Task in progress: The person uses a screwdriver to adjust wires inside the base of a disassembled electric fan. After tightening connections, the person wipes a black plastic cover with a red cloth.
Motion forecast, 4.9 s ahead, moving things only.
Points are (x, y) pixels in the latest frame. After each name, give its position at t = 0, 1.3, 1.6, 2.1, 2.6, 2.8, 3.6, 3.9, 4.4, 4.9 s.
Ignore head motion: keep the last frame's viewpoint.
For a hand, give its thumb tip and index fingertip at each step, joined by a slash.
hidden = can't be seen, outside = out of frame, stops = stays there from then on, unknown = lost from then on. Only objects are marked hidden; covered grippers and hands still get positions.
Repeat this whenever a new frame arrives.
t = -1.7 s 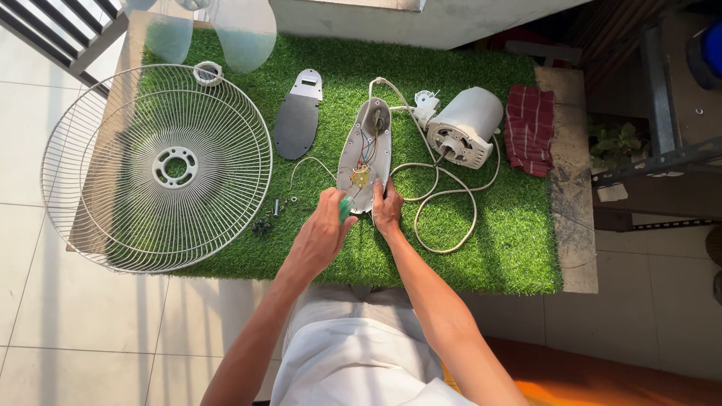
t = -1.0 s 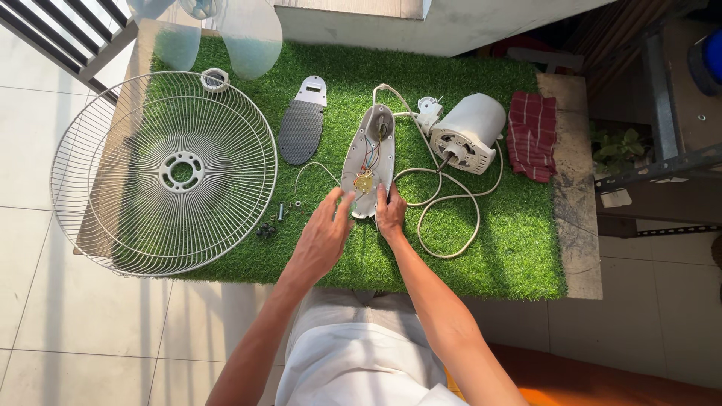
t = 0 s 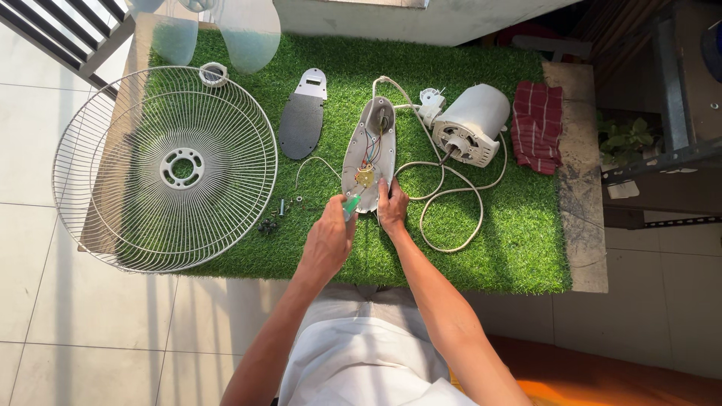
left hand: (356, 212)/(345, 199) (342, 215)/(338, 197) (352, 216)/(334, 202) (339, 229)/(349, 210) (352, 211)/(335, 205) (353, 211)/(340, 208) (358, 217)/(349, 212) (366, 214)/(350, 219) (365, 215)/(355, 218) (359, 228)/(359, 226)

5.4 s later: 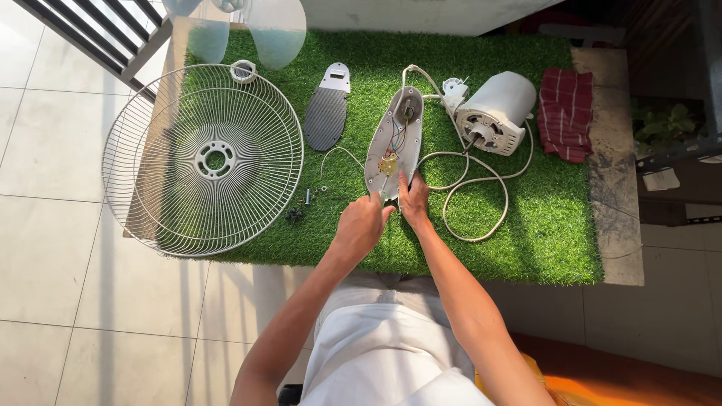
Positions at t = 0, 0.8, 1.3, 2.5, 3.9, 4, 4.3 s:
green-handled screwdriver: (380, 194) (375, 194) (325, 204) (298, 206) (353, 230) stops
left hand: (391, 210)/(375, 205) (384, 205)/(369, 212) (321, 216)/(315, 203) (289, 226)/(288, 211) (333, 245)/(339, 229) (330, 244)/(337, 230) (327, 244)/(335, 230)
right hand: (401, 171)/(403, 168) (400, 170)/(403, 168) (408, 169)/(417, 157) (342, 209)/(342, 204) (412, 187)/(409, 183) (411, 190)/(408, 185) (409, 193)/(407, 187)

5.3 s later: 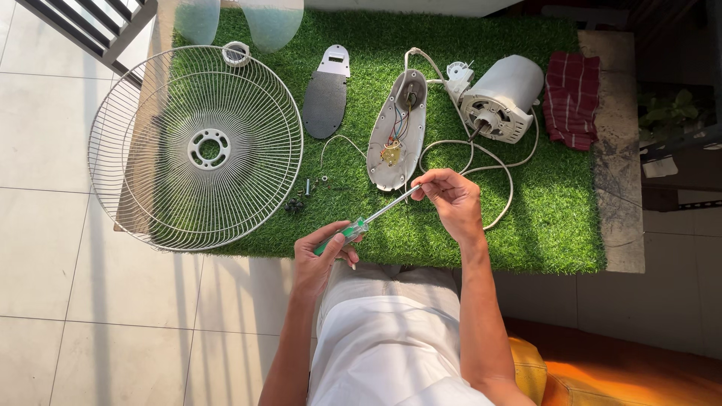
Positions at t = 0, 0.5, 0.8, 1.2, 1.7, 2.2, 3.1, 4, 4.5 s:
green-handled screwdriver: (361, 226) (363, 229) (357, 223) (348, 206) (354, 197) (359, 193) (368, 173) (383, 162) (398, 153)
left hand: (340, 237)/(348, 223) (340, 237)/(353, 227) (338, 237)/(347, 223) (340, 221)/(339, 206) (348, 211)/(344, 197) (354, 207)/(349, 194) (368, 184)/(362, 169) (380, 184)/(381, 173) (391, 190)/(406, 162)
right hand: (422, 187)/(419, 180) (424, 189)/(417, 181) (420, 186)/(410, 170) (403, 157)/(421, 140) (396, 148)/(405, 145) (398, 153)/(404, 152) stops

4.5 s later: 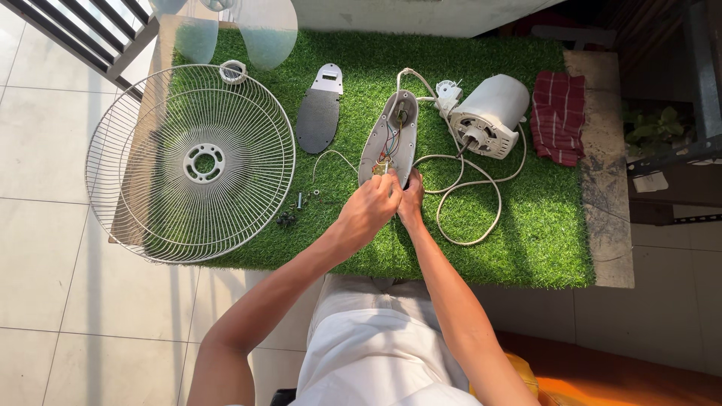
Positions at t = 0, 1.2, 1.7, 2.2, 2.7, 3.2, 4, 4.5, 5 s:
left hand: (379, 207)/(393, 180) (371, 194)/(371, 180) (360, 203)/(380, 187) (383, 182)/(367, 182) (378, 209)/(389, 197) (383, 183)/(377, 168) (396, 188)/(381, 159) (369, 196)/(385, 176) (392, 185)/(376, 168)

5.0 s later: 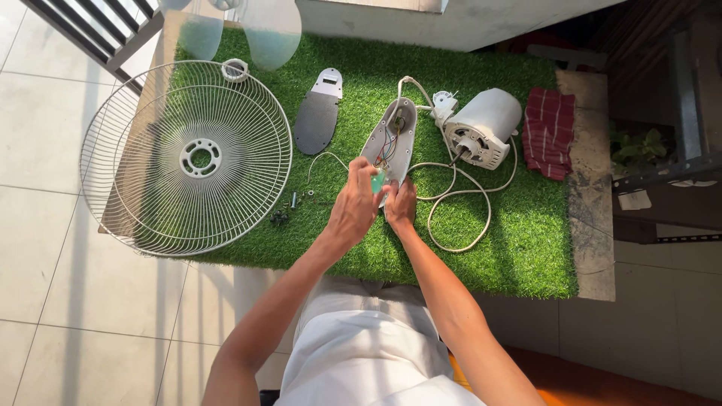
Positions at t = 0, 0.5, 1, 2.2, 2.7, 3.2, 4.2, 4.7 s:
left hand: (387, 188)/(373, 170) (371, 203)/(384, 184) (376, 182)/(363, 172) (361, 205)/(376, 181) (360, 193)/(366, 180) (389, 192)/(376, 172) (372, 188)/(363, 183) (374, 189)/(361, 162)

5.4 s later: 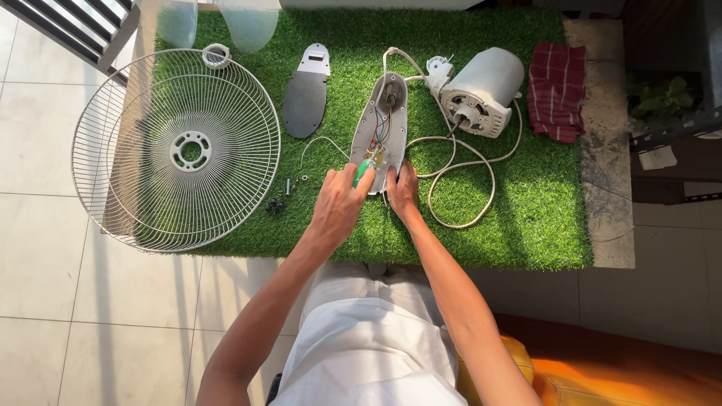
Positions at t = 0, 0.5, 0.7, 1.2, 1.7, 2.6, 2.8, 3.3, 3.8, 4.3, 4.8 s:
left hand: (356, 188)/(368, 169) (373, 177)/(359, 180) (360, 194)/(368, 177) (384, 181)/(375, 159) (360, 190)/(366, 181) (380, 175)/(366, 183) (381, 178)/(368, 181) (379, 182)/(365, 177) (379, 178)/(365, 168) (366, 191)/(369, 179) (380, 191)/(374, 173)

